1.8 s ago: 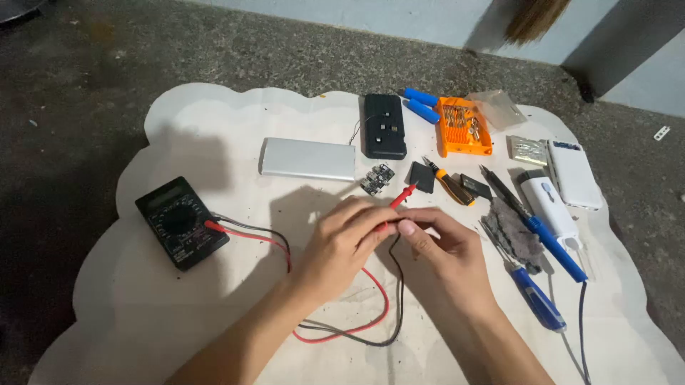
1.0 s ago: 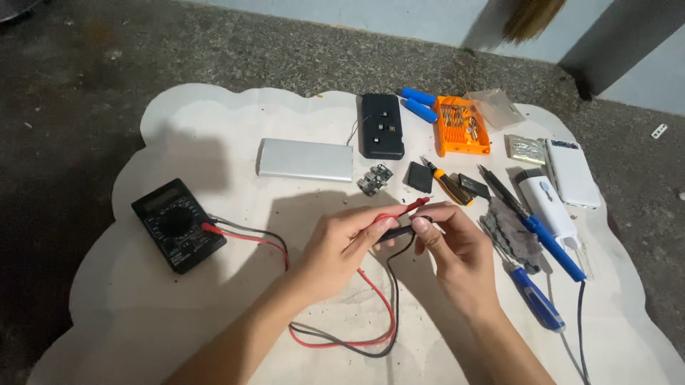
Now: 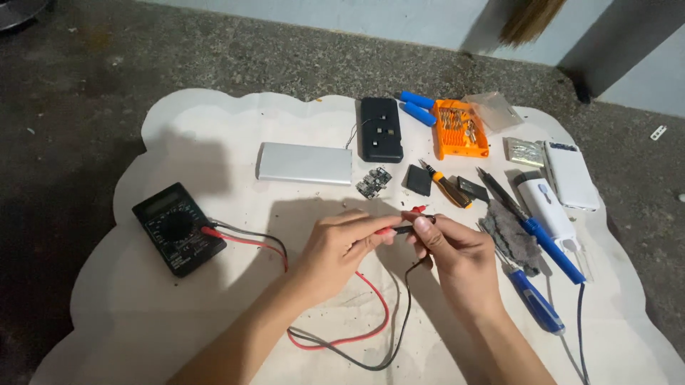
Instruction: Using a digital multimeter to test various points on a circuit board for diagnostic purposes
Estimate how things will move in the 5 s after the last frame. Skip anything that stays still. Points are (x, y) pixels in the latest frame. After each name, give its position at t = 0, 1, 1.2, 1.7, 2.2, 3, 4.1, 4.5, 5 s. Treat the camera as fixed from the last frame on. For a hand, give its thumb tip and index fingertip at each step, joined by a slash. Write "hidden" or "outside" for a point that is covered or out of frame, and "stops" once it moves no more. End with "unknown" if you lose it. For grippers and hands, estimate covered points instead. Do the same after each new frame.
red multimeter probe: (392, 227) (334, 205) stops
black multimeter probe: (404, 229) (441, 212) (437, 216) (434, 217) stops
left hand: (387, 231)/(404, 216) (333, 185)/(333, 197) (332, 186)/(329, 200) (331, 183)/(324, 204) (332, 189)/(325, 207) (332, 187)/(330, 201) (330, 188)/(332, 194) (331, 187)/(331, 197) (332, 186)/(334, 192)
right hand: (419, 223)/(409, 239) (466, 195)/(459, 203) (459, 198)/(452, 209) (458, 198)/(446, 203) (451, 200)/(443, 208) (449, 199)/(443, 214) (445, 201)/(433, 204) (453, 197)/(429, 206) (453, 196)/(427, 204)

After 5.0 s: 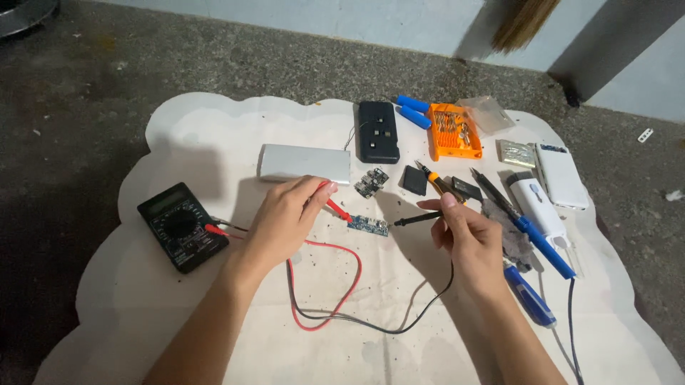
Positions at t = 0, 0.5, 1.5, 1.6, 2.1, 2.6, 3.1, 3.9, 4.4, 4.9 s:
red multimeter probe: (333, 205) (332, 203) (338, 202) (338, 202) (339, 206) (340, 210) (341, 205) (346, 210) (348, 209) (335, 208)
black multimeter probe: (425, 217) (424, 217) (424, 219) (424, 218) (426, 219) (414, 219) (414, 218) (408, 223) (408, 222) (415, 223)
left hand: (330, 186)/(332, 193) (331, 181)/(340, 180) (334, 206)/(327, 194) (335, 205)/(326, 194) (332, 192)/(322, 199) (337, 197)/(324, 206) (334, 194)/(323, 200) (345, 200)/(334, 203) (343, 192)/(344, 208) (333, 185)/(327, 212)
right hand: (446, 195)/(422, 203) (442, 195)/(422, 203) (445, 196)/(425, 205) (445, 196)/(424, 206) (449, 197)/(427, 211) (437, 201)/(414, 215) (437, 201)/(415, 213) (424, 210)/(407, 219) (428, 208)/(411, 215) (438, 205)/(417, 217)

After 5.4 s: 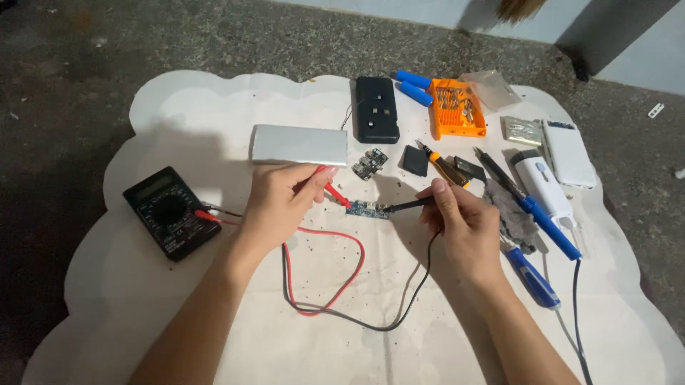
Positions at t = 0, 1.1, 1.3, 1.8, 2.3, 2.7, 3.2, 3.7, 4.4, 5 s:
left hand: (328, 170)/(326, 188) (325, 167)/(324, 191) (324, 166)/(324, 190) (322, 168)/(325, 186) (322, 168)/(325, 186) (322, 168)/(325, 185) (321, 168)/(326, 184) (320, 168)/(325, 184) (321, 168)/(324, 185) (341, 183)/(342, 190)

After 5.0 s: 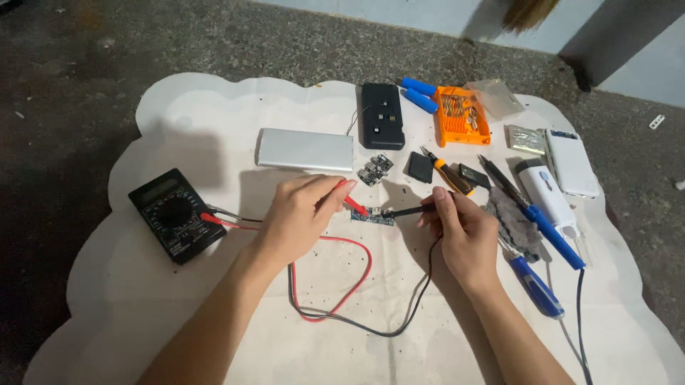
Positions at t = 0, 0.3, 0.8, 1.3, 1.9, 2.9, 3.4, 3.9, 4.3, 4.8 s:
red multimeter probe: (350, 200) (351, 202) (352, 204) (348, 201) (342, 195) (334, 196) stops
black multimeter probe: (413, 210) (413, 210) (397, 212) (413, 213) (414, 211) (410, 212) (409, 213) (418, 211) (426, 211) (426, 210)
left hand: (348, 187)/(348, 195) (349, 187)/(350, 194) (351, 189)/(353, 195) (342, 186)/(343, 198) (333, 174)/(333, 194) (329, 174)/(329, 192) (330, 177)/(329, 198) (330, 174)/(330, 193) stops
right hand: (438, 190)/(420, 205) (438, 191)/(422, 206) (410, 196)/(404, 215) (431, 193)/(430, 220) (433, 189)/(429, 221) (426, 189)/(419, 224) (426, 189)/(417, 222) (441, 185)/(431, 213) (451, 183)/(440, 218) (453, 183)/(441, 218)

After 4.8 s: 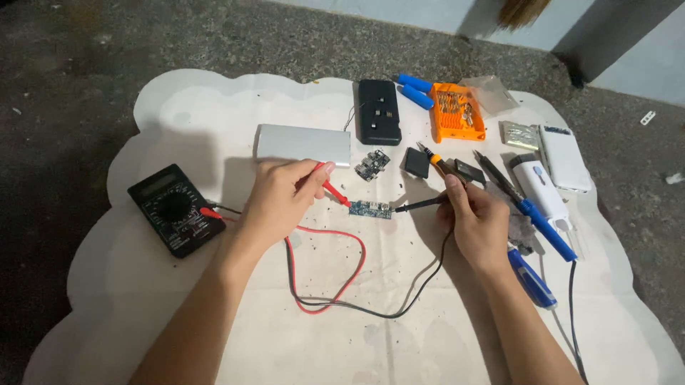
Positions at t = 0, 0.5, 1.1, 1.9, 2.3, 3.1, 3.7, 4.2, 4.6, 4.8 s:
red multimeter probe: (332, 189) (332, 190) (333, 190) (334, 189) (333, 190) (340, 187) (340, 186) (343, 185) (350, 190) (350, 190)
left hand: (327, 167)/(327, 184) (327, 167)/(327, 182) (330, 167)/(328, 183) (328, 166)/(328, 184) (328, 167)/(327, 184) (332, 168)/(337, 181) (332, 166)/(336, 180) (334, 167)/(340, 178) (342, 174)/(346, 182) (342, 174)/(345, 181)

